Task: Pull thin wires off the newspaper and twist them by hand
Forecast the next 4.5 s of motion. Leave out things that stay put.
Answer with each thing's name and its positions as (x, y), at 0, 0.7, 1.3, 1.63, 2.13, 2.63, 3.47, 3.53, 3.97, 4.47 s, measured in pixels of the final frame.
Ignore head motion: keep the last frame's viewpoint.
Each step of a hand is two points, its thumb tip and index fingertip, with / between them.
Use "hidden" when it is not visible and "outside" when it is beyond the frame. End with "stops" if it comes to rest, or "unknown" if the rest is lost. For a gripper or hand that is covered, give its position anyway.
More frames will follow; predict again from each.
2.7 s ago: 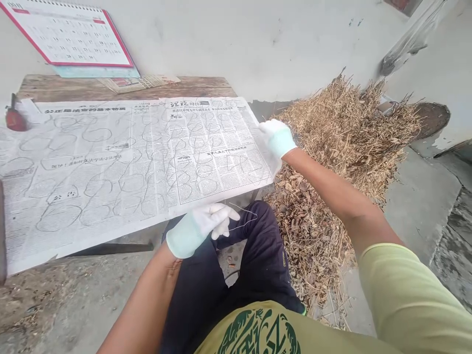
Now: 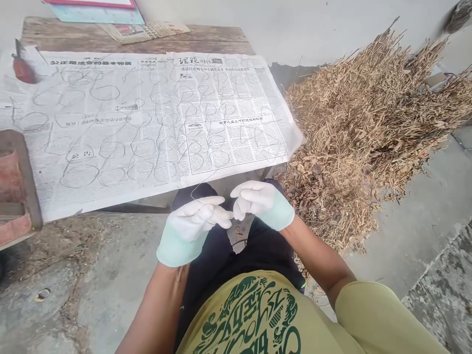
thin metal wire: (221, 209) (222, 204) (226, 196) (227, 188) (230, 197) (229, 203) (231, 215) (232, 216) (232, 222) (225, 213)
left hand: (214, 207)/(222, 201) (223, 207)/(230, 201) (224, 206)/(225, 197) (227, 199)/(228, 193) (229, 201)/(227, 191) (226, 204)/(228, 203) (224, 214)/(221, 224) (223, 216)/(220, 226) unknown
right hand: (239, 193)/(231, 196) (241, 196)/(231, 197) (238, 198)/(229, 199) (238, 195)/(232, 189) (238, 197)/(229, 197) (234, 204)/(229, 205) (247, 207)/(241, 208) (246, 209)/(242, 210) (245, 209)/(244, 213) (248, 195)/(252, 201)

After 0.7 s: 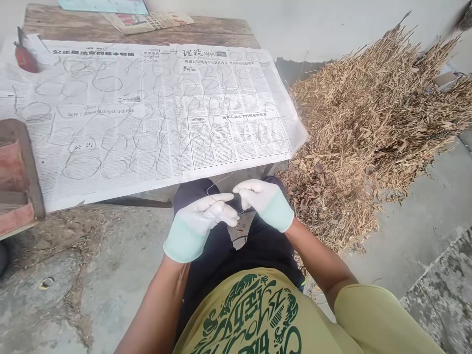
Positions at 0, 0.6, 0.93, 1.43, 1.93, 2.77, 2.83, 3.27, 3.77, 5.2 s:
thin metal wire: (223, 200) (228, 192) (229, 184) (232, 193) (231, 199) (232, 211) (233, 212) (233, 218) (227, 209) (231, 199)
left hand: (225, 202)/(232, 197) (226, 202)/(227, 193) (228, 195)/(229, 189) (230, 197)/(229, 187) (227, 200)/(229, 199) (225, 210)/(222, 219) (225, 212)/(221, 222) unknown
right hand: (243, 192)/(233, 193) (239, 194)/(230, 195) (240, 191)/(234, 184) (240, 194)/(231, 193) (236, 200)/(231, 201) (249, 203)/(243, 204) (247, 205)/(243, 206) (246, 206)/(246, 209) (250, 192)/(254, 198) (244, 193)/(239, 186)

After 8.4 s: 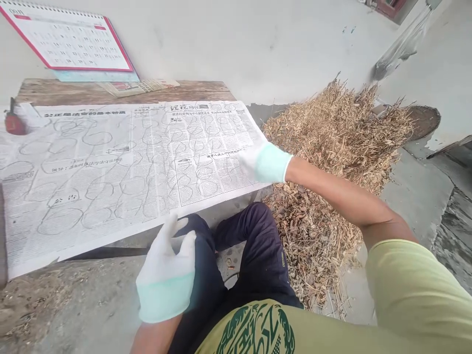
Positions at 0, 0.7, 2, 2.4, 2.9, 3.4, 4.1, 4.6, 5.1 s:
thin metal wire: hidden (222, 229) (213, 242) (215, 241) (210, 229) (219, 234) (206, 239) (210, 239) (218, 236)

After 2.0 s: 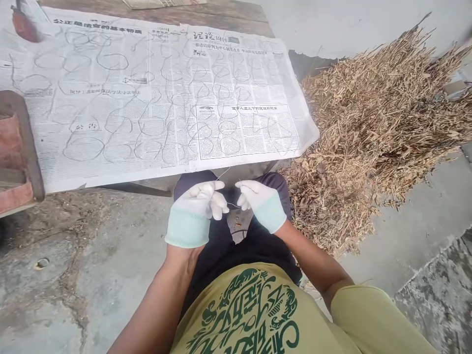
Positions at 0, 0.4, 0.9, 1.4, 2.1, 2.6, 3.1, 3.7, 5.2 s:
thin metal wire: (229, 203) (231, 202) (228, 189) (238, 196) (225, 199) (227, 198) (234, 197) (236, 193) (224, 198)
left hand: (214, 182)/(220, 185) (215, 180)/(223, 183) (222, 189)/(232, 193) (221, 193)/(234, 199) (221, 199)/(227, 222) (229, 194)/(230, 188) (231, 201)/(233, 192) (231, 197)/(231, 202) (220, 195)/(225, 207)
right hand: (242, 187)/(234, 187) (243, 187)/(235, 185) (238, 184)/(228, 184) (244, 186)/(234, 179) (251, 182)/(251, 181) (244, 192)/(235, 186) (242, 194)/(231, 190) (239, 199)/(236, 203) (236, 192)/(228, 193)

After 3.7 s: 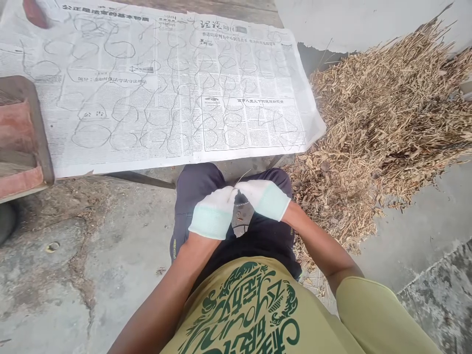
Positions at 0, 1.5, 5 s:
thin metal wire: (239, 187) (227, 192) hidden
left hand: (234, 191)/(234, 196) (223, 189)/(228, 200) (211, 189)/(219, 191)
right hand: (242, 193)/(238, 196) (239, 186)/(231, 187) (305, 96)/(304, 101)

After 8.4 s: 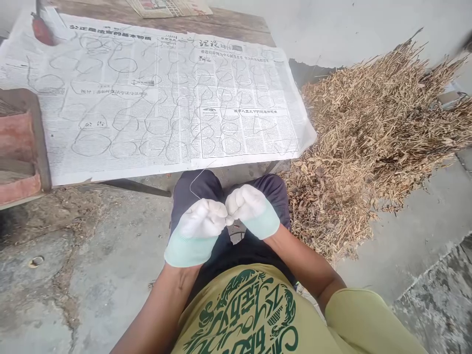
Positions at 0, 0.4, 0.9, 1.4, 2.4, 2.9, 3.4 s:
thin metal wire: (206, 200) (213, 196) (214, 188) (216, 187) (226, 198) stops
left hand: (209, 204)/(217, 214) (218, 205)/(226, 218) (220, 197)/(225, 197) (222, 197)/(222, 192) (227, 200)/(230, 202) (224, 202)/(225, 210) (226, 200)/(227, 198)
right hand: (244, 191)/(239, 207) (235, 194)/(241, 211) (234, 195)/(224, 190) (232, 196)/(225, 188) (231, 204)/(227, 204) (230, 199)/(222, 195) (232, 192)/(225, 200)

